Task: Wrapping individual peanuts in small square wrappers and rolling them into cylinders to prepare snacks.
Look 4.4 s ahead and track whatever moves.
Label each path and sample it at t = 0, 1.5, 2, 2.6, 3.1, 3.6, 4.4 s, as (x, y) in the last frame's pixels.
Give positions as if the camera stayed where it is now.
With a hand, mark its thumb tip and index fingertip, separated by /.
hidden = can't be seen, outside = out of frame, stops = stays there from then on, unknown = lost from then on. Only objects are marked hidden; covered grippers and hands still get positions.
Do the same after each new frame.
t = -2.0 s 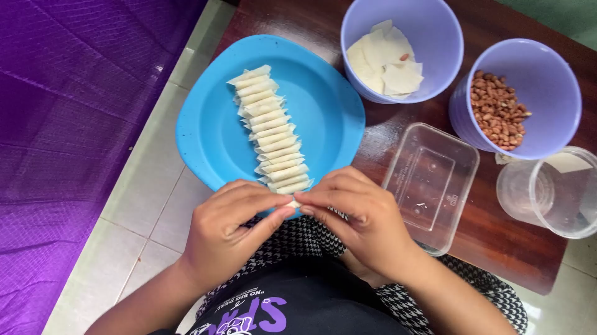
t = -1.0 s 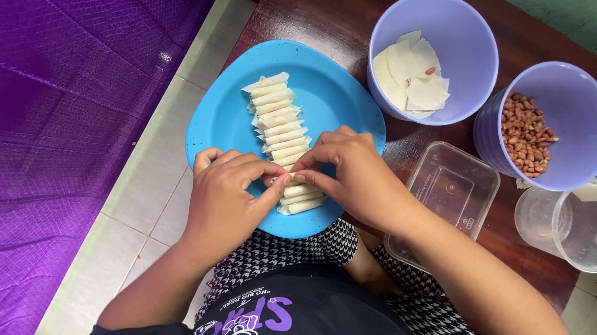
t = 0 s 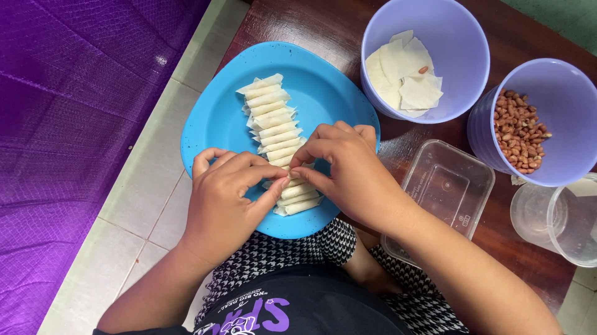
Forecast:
rolled white wrapper cylinder: (287, 173) (300, 191) stops
small white square wrapper: hidden hidden hidden hidden (455, 79) (464, 83) (511, 233)
left hand: (283, 182)/(282, 178) (405, 99)/(418, 89) (399, 101)/(407, 83) (406, 75)/(406, 76) (438, 83)/(438, 76) (435, 89)/(439, 77) (492, 235)/(493, 223)
right hand: (295, 175)/(298, 173) (507, 131)/(504, 114) (441, 96)/(458, 95) (435, 96)/(449, 97) (473, 90)/(475, 86) (487, 82)/(478, 81) (524, 245)/(513, 225)

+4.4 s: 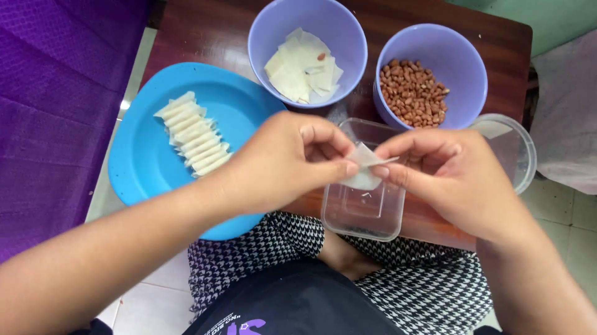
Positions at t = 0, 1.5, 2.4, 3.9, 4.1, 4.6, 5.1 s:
small white square wrapper: (364, 167) (377, 184) (403, 182) (401, 197) (381, 192) (377, 192) (378, 187)
left hand: (347, 173)/(352, 164) (372, 200)/(374, 178) (416, 163)/(418, 146) (401, 194)/(403, 187) (365, 194)/(384, 179) (369, 198)/(368, 190) (366, 194)/(368, 184)
right hand: (388, 176)/(377, 162) (392, 192)/(387, 181) (449, 157)/(450, 137) (407, 203)/(409, 191) (386, 210)/(389, 201) (386, 190)/(387, 186) (381, 201)/(384, 195)

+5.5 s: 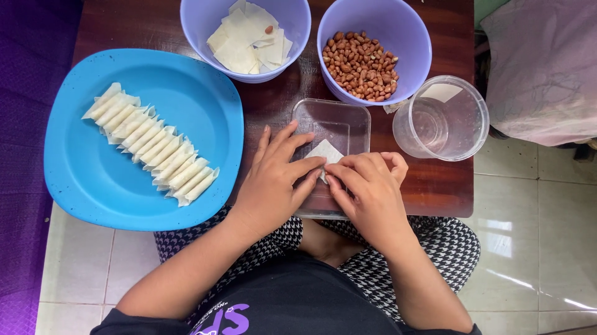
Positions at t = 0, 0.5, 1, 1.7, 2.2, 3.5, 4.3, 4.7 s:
left hand: (319, 173)/(322, 162) (318, 172)/(321, 163) (317, 173)/(318, 163) (315, 171)/(319, 164) (321, 183)/(319, 177) stops

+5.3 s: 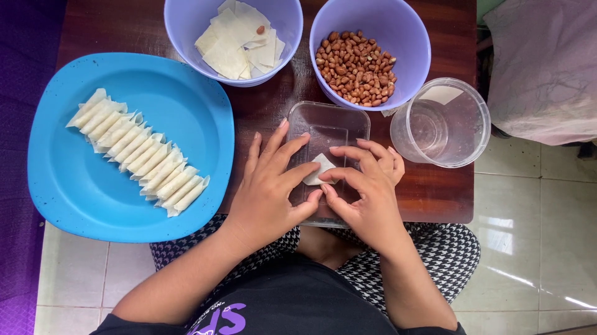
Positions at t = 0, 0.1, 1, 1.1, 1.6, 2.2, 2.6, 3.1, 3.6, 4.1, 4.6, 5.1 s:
left hand: (316, 190)/(316, 169) (316, 191)/(316, 168) (316, 185)/(316, 177) (316, 184)/(314, 178) (315, 185)/(313, 178) (314, 188)/(313, 172) (313, 184)/(311, 174) (313, 184)/(311, 177) (310, 177)/(307, 171) (315, 181)/(311, 174) (319, 185)/(321, 180) (321, 189)/(324, 174)
right hand: (321, 184)/(320, 177) (320, 185)/(321, 178) (322, 181)/(319, 175) (322, 181)/(319, 174) (323, 182)/(322, 177) (322, 180)/(321, 174) (321, 178)/(320, 171) (322, 183)/(321, 175) (324, 175)/(323, 172) (324, 176)/(323, 172) (324, 181)/(324, 173) (462, 167)/(430, 137)

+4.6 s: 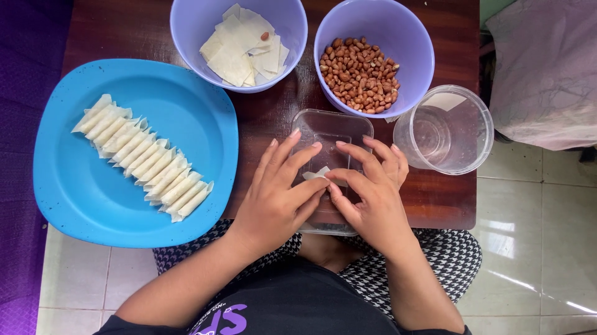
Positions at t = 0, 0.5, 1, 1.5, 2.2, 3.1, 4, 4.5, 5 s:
small white square wrapper: (321, 174) (329, 176) (330, 177) (329, 177) (325, 175) (331, 176) (329, 181) (327, 183) (333, 185)
right hand: (327, 183)/(328, 176) (466, 170)/(433, 140) (439, 141)/(427, 131) (437, 174)/(407, 145) (349, 196)/(334, 175) (331, 188)/(335, 175) (332, 199)/(331, 186) (333, 193)/(333, 180) (335, 192)/(333, 182)

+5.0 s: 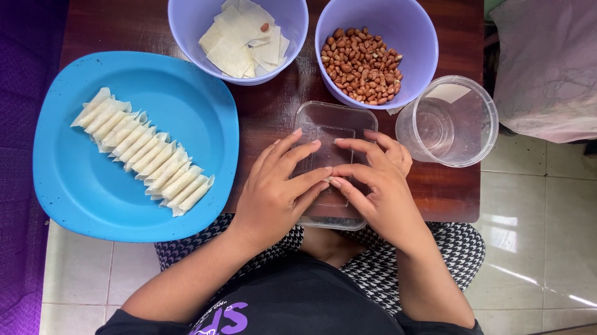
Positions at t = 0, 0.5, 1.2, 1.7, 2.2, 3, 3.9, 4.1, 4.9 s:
small white square wrapper: (329, 178) (328, 183) (316, 188) (309, 210) (218, 231) (86, 199) (91, 197) stops
left hand: (325, 185)/(327, 169) (325, 189)/(327, 174) (323, 197)/(326, 188) (320, 221)/(321, 211) (230, 246)/(222, 210) (95, 211)/(92, 197) (100, 207)/(97, 199) (95, 205)/(93, 197) (104, 203)/(99, 189)
right hand: (332, 185)/(329, 176) (338, 187)/(330, 181) (331, 193)/(327, 184) (326, 215)/(324, 204) (245, 235)/(235, 221) (109, 195)/(102, 191) (110, 194)/(103, 191) (113, 194)/(106, 192) (172, 189)/(152, 175)

